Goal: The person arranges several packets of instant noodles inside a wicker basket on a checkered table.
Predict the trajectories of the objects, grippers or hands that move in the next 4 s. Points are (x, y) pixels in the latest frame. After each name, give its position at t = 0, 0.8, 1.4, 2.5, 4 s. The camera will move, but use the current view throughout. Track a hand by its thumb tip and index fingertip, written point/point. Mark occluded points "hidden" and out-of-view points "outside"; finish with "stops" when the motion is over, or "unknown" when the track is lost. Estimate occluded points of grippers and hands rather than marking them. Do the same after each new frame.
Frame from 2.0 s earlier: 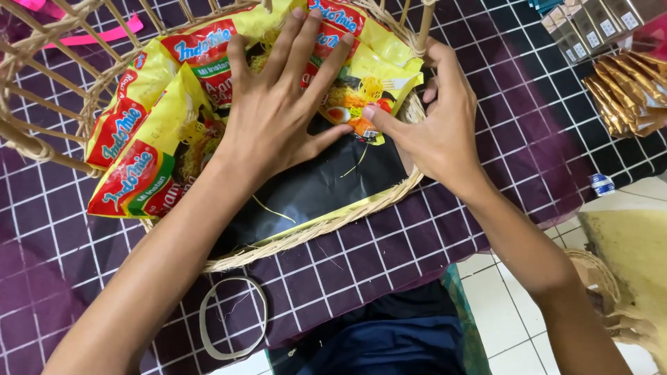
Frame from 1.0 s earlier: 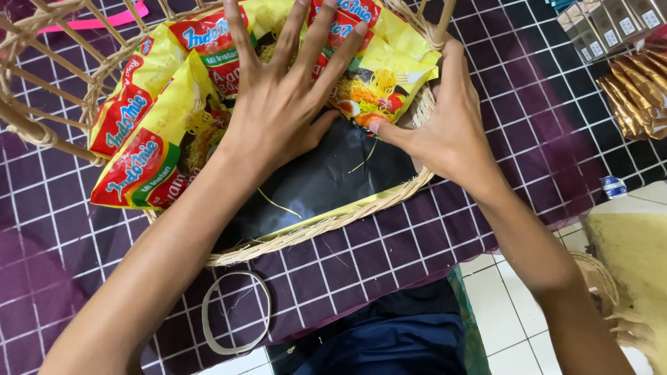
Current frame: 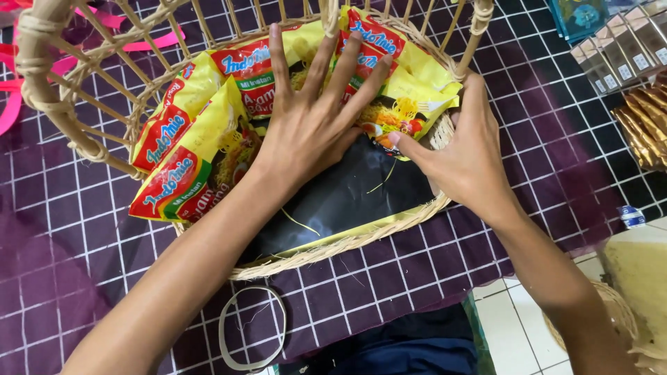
left hand: (363, 125)/(390, 61) (358, 125)/(391, 60) (361, 126)/(391, 60) (367, 101)/(397, 65) (334, 85)/(400, 64)

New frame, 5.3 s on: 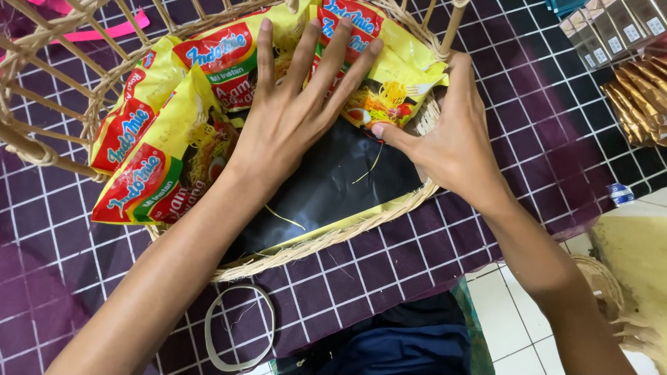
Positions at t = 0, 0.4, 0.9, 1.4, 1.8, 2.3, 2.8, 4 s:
left hand: (326, 79)/(376, 43) (331, 82)/(381, 46) (286, 81)/(362, 34) (281, 89)/(364, 40) (262, 59)/(287, 10) (273, 62)/(283, 20) (278, 70)/(284, 17) (324, 114)/(327, 111)

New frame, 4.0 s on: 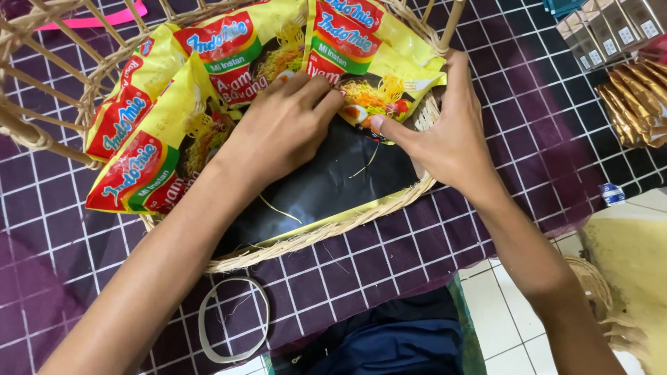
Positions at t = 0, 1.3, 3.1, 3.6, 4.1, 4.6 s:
yellow Indomie instant noodle packet: hidden hidden outside outside outside (429, 171)
left hand: (325, 108)/(328, 105) (333, 126)/(327, 109) unknown
right hand: (374, 122)/(425, 65) (380, 114)/(427, 66) outside unknown

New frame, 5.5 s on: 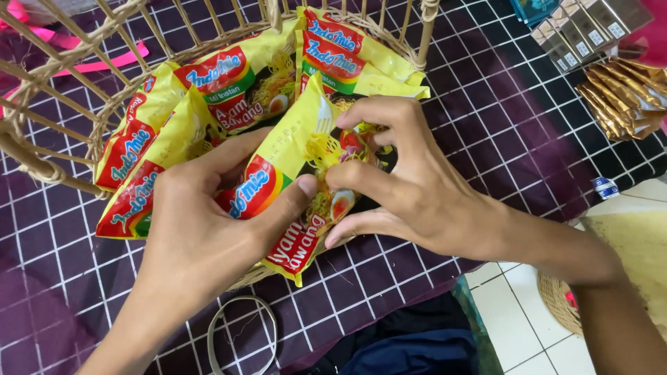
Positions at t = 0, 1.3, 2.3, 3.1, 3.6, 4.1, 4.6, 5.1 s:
yellow Indomie instant noodle packet: (302, 177) (296, 165) (289, 162) (292, 161) (297, 158) (294, 141) (288, 148) (286, 140)
left hand: (309, 182)/(298, 132) (297, 163)/(288, 126) (300, 158)/(283, 120) (303, 158)/(283, 117) (309, 161)/(289, 118) (296, 159)/(258, 144) (300, 146)/(269, 134) (312, 159)/(261, 148)
right hand: (322, 245)/(334, 182) (320, 218)/(332, 174) (327, 200)/(321, 171) (333, 192)/(312, 167) (336, 187)/(324, 172) (337, 169)/(363, 154) (320, 173)/(353, 159) (328, 160)/(346, 168)

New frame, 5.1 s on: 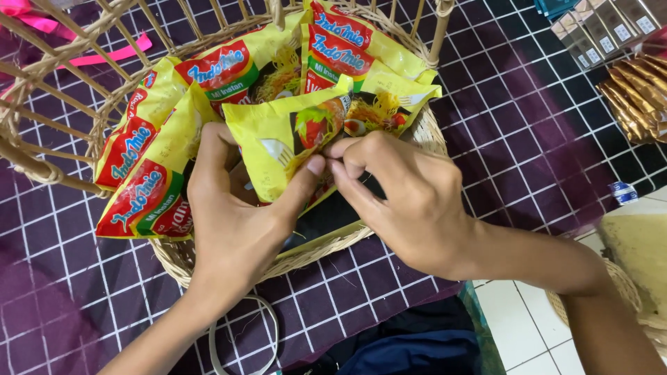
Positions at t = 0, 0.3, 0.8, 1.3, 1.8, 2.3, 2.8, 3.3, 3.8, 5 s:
yellow Indomie instant noodle packet: (290, 141) (299, 133) (312, 137) (312, 137) (312, 137) (297, 148) (306, 145) (319, 144) (308, 154) (309, 160)
left hand: (316, 161)/(264, 148) (323, 158)/(271, 148) (328, 172)/(285, 152) (328, 172)/(283, 157) (329, 174)/(286, 157) (311, 173)/(266, 164) (322, 175)/(276, 169) (325, 180)/(293, 159) (318, 177)/(277, 141) (336, 167)/(302, 153)
right hand: (333, 161)/(352, 171) (338, 149)/(357, 167) (358, 152)/(375, 169) (348, 160)/(383, 154) (356, 155)/(376, 167) (343, 161)/(376, 154) (341, 171)/(363, 178) (338, 166)/(397, 134) (359, 164)/(373, 101) (344, 167)/(358, 162)

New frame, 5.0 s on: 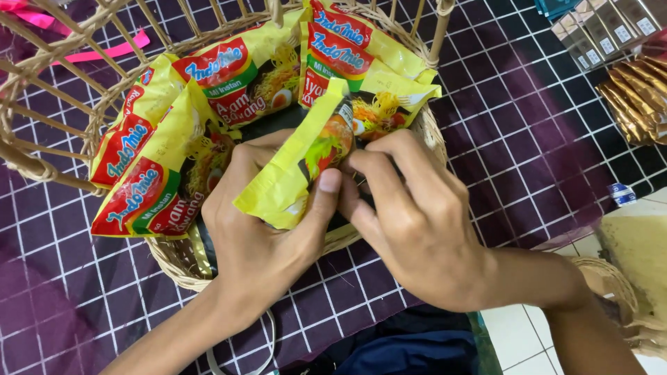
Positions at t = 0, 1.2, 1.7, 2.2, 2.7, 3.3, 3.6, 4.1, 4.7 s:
yellow Indomie instant noodle packet: (302, 161) (290, 162) (294, 155) (307, 153) (301, 154) (314, 158) (310, 158) (325, 174) (310, 171)
left hand: (329, 169)/(296, 155) (309, 161)/(273, 153) (327, 168)/(273, 173) (332, 168)/(284, 170) (324, 161)/(279, 170) (336, 192)/(292, 158) (333, 183)/(288, 156) (333, 207)/(294, 175) (327, 189)/(312, 160)
right hand: (338, 169)/(352, 164) (348, 176)/(387, 169) (331, 172)/(368, 178) (338, 162)/(381, 171) (347, 181)/(374, 155) (350, 175)/(391, 165) (352, 186)/(393, 153) (375, 158)/(415, 147) (366, 190)/(371, 170)

